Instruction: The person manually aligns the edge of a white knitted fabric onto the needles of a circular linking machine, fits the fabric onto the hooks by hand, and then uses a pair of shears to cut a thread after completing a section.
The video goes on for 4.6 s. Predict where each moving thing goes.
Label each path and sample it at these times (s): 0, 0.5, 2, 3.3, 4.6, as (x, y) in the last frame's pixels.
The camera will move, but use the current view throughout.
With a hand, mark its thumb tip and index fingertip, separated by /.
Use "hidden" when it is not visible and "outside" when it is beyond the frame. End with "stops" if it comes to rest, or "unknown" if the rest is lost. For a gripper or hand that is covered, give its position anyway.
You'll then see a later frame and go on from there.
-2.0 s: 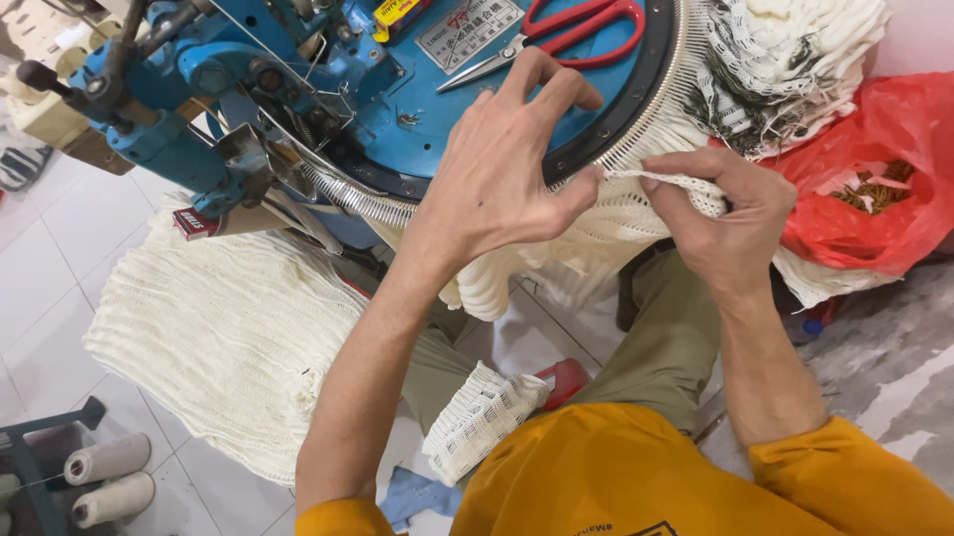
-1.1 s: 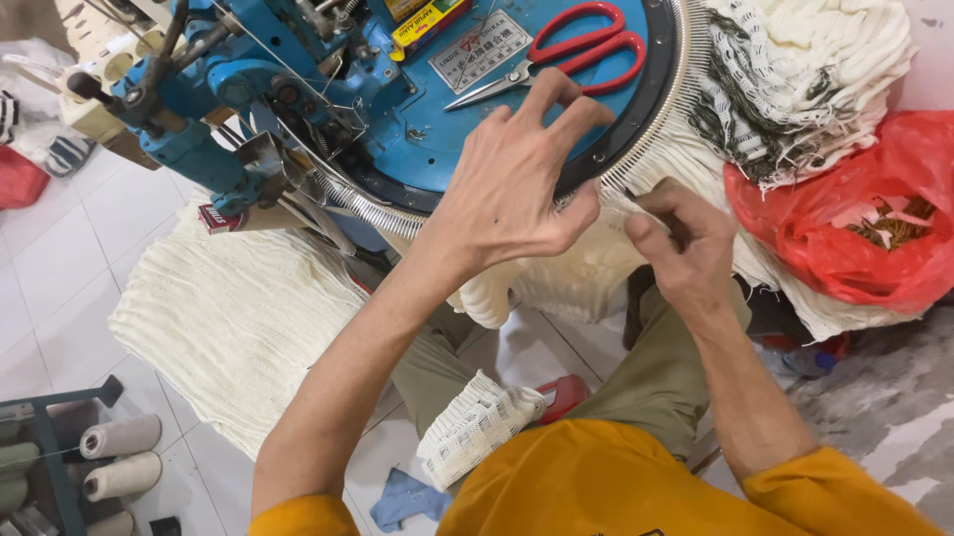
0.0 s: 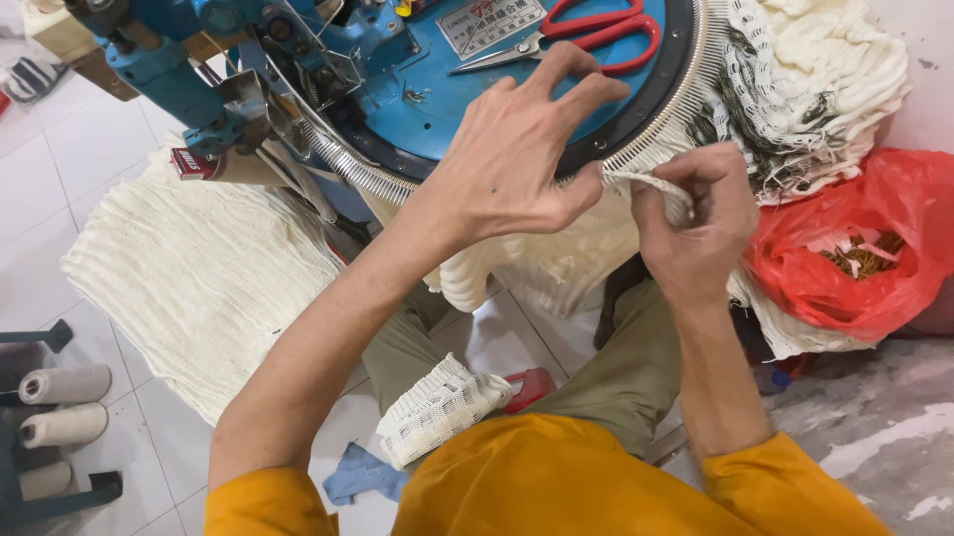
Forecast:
white knitted fabric panel: (566, 250) (569, 258) (583, 261) (580, 254) (590, 247)
left hand: (598, 181)/(616, 97) (601, 176)/(622, 95) (636, 163)/(632, 94) (651, 147)/(640, 86) (668, 134)/(664, 87)
right hand: (634, 176)/(650, 173) (635, 199)/(654, 193) (652, 187)/(667, 178) (670, 165)/(686, 154) (690, 150)/(704, 139)

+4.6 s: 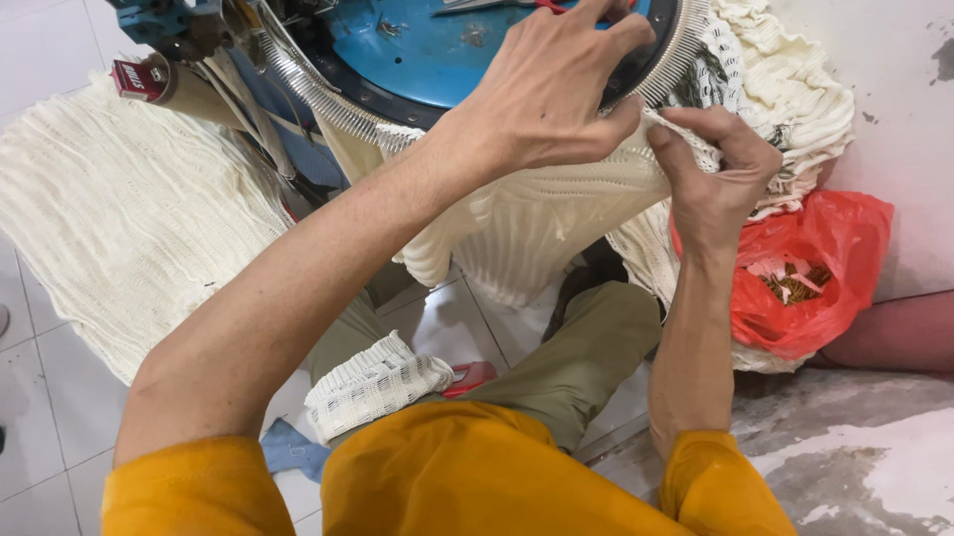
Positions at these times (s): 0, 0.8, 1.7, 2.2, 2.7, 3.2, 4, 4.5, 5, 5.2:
white knitted fabric panel: (544, 211) (527, 211) (558, 210) (529, 207) (555, 208) (561, 202) (572, 196) stops
left hand: (633, 100)/(635, 52) (627, 96)/(637, 46) (649, 94)/(651, 45) (642, 81)/(655, 34) (651, 86)/(661, 42) (648, 82)/(657, 43) (666, 75)/(689, 18) (671, 76)/(693, 7) (673, 72)/(690, 5) (675, 69)/(685, 11)
right hand: (651, 125)/(666, 117) (617, 121)/(629, 140) (665, 101)/(678, 89) (613, 145)/(595, 167) (675, 96)/(689, 88) (679, 89)/(689, 77) (689, 87)/(698, 80) (698, 79)/(708, 64) (701, 78)/(705, 60) (694, 82)/(707, 60)

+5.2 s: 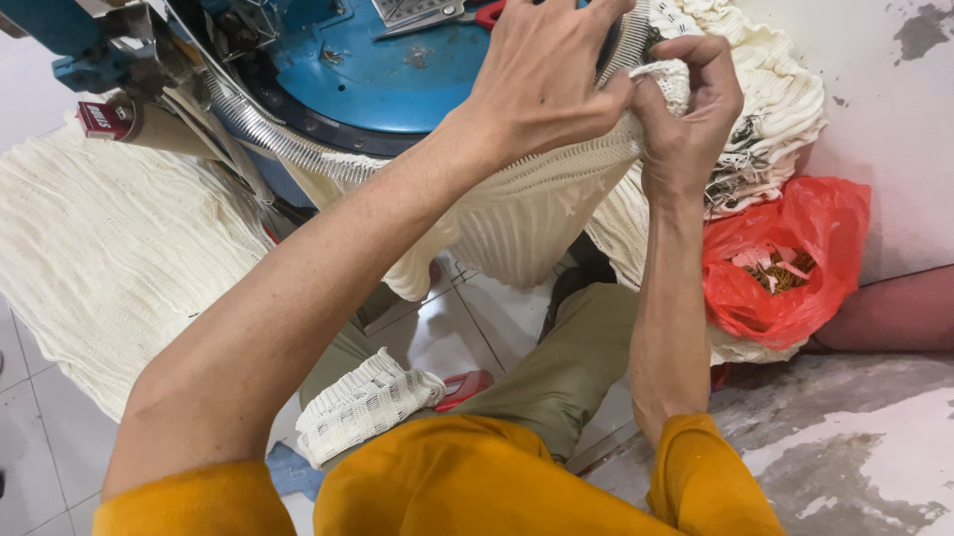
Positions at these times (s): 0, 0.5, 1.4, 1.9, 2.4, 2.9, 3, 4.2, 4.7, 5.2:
white knitted fabric panel: (534, 205) (535, 197) (547, 199) (540, 192) (548, 195) (543, 194) (541, 195) (408, 224) (387, 227) (352, 223)
left hand: (615, 77)/(617, 19) (610, 74)/(632, 9) (623, 60)/(625, 19) (615, 59)/outside (629, 56)/(629, 1) (625, 50)/(612, 16) (630, 48)/outside (362, 200)/(364, 203) (358, 199)/(367, 225) (301, 241)/(229, 187)
right hand: (637, 87)/(646, 65) (645, 90)/(646, 95) (637, 77)/(661, 51) (650, 70)/(662, 60) (648, 58)/(660, 45) (636, 64)/(659, 46) (634, 63)/(657, 49) (409, 153)/(414, 135) (330, 161)/(340, 156) outside/(506, 42)

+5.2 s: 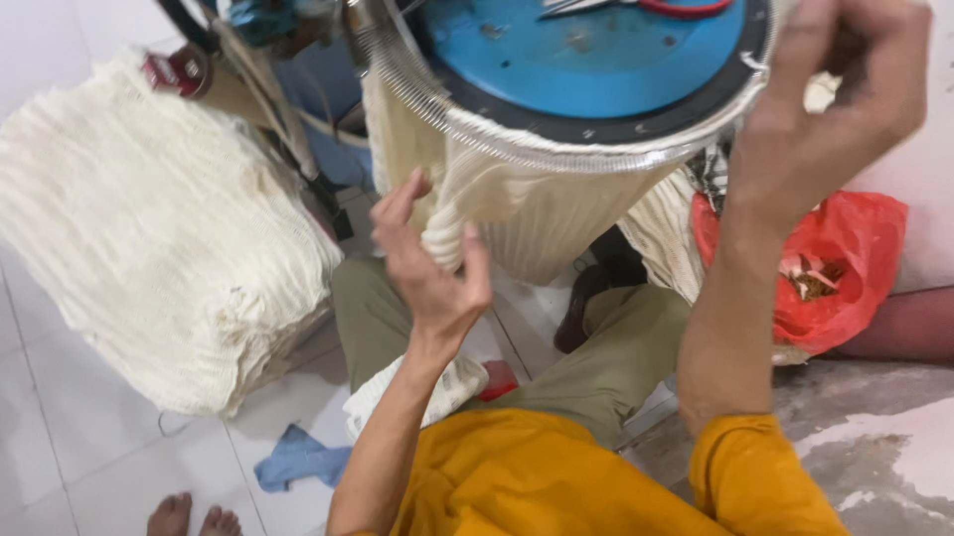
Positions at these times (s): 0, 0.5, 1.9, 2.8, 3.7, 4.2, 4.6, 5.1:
white knitted fabric panel: (544, 208) (681, 197) (780, 154) (782, 154) (772, 161) (740, 170) (775, 149) (771, 155)
left hand: (484, 222)/(425, 162) (804, 70)/(799, 53) (809, 85)/(838, 38) (819, 87)/(855, 21) (806, 76)/(868, 6) (802, 68)/(867, 2) (801, 73)/outside (787, 79)/outside
right hand: outside/(760, 45) (744, 124)/(736, 153) (771, 134)/(769, 132) (773, 114)/(784, 113) (785, 104)/(783, 106) (757, 114)/(760, 143) (771, 126)/(786, 121) (773, 106)/(797, 99)

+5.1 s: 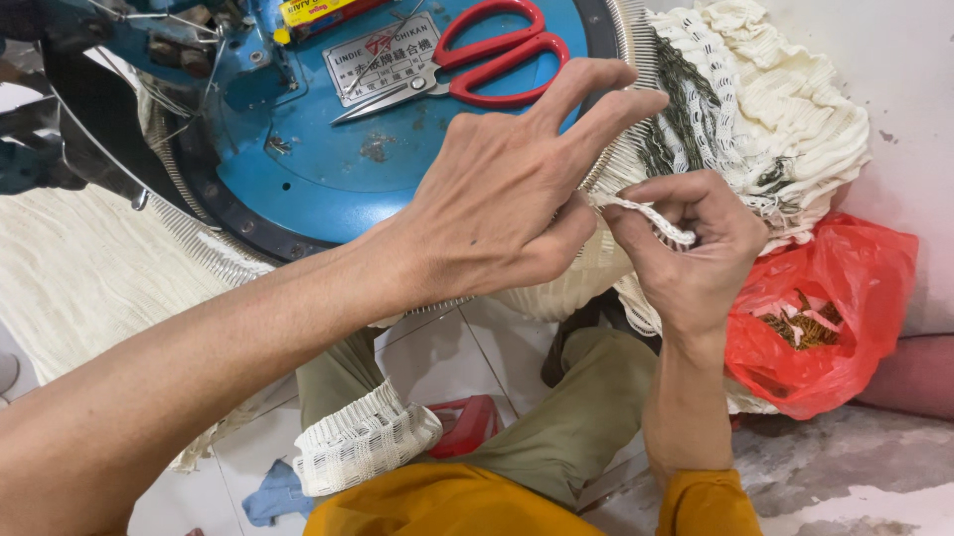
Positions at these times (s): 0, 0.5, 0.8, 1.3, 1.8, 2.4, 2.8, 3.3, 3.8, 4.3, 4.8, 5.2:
white knitted fabric panel: (584, 275) (563, 285) (570, 288) (567, 305) (548, 319) (559, 302) (557, 290) (580, 270) (594, 263) (598, 260) (616, 240) (613, 249)
left hand: (563, 201)/(651, 105) (569, 188)/(638, 91) (568, 194)/(587, 151) (594, 195)/(585, 186) (588, 209)/(598, 180) (590, 209)/(604, 150) (584, 195)/(599, 134) (580, 200)/(618, 122) (587, 198)/(624, 105) (592, 189)/(634, 92) (596, 201)/(658, 73) (604, 181)/(657, 50)
right hand: (612, 199)/(632, 194) (643, 183)/(654, 180) (655, 218)/(648, 211) (637, 231)/(630, 215) (604, 222)/(618, 207) (610, 206)/(622, 203) (622, 177)/(635, 182) (612, 215)/(624, 214) (627, 188)/(648, 190) (625, 180)/(640, 175) (650, 195)/(651, 206) (632, 175)/(647, 166)

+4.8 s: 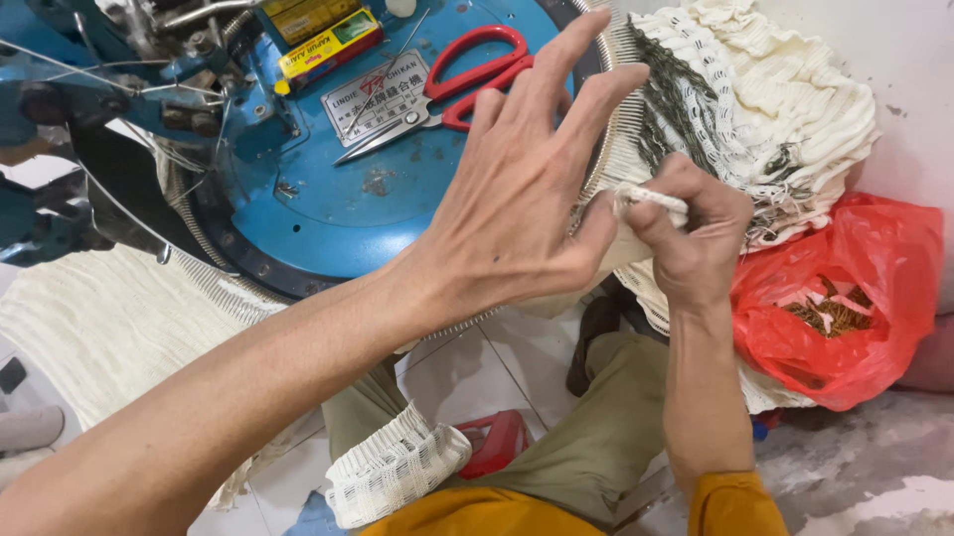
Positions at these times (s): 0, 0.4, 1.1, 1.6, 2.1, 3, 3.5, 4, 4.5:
white knitted fabric panel: (619, 250) (617, 258) (607, 180) (630, 218) (633, 218) (623, 166) (642, 203) (638, 204) (633, 203)
left hand: (594, 216)/(640, 88) (599, 195)/(637, 66) (598, 184)/(628, 63) (618, 180)/(626, 61) (621, 177)/(634, 57) (610, 169)/(625, 48) (621, 168)/(632, 47) (617, 165)/(629, 38) (618, 148)/(624, 31)
right hand: (649, 201)/(652, 211) (630, 183)/(644, 172) (596, 201)/(624, 227) (641, 163)/(657, 149) (634, 176)/(653, 164) (604, 171)/(602, 173) (641, 172)/(660, 158) (646, 148)/(653, 132) (633, 140)/(655, 137)

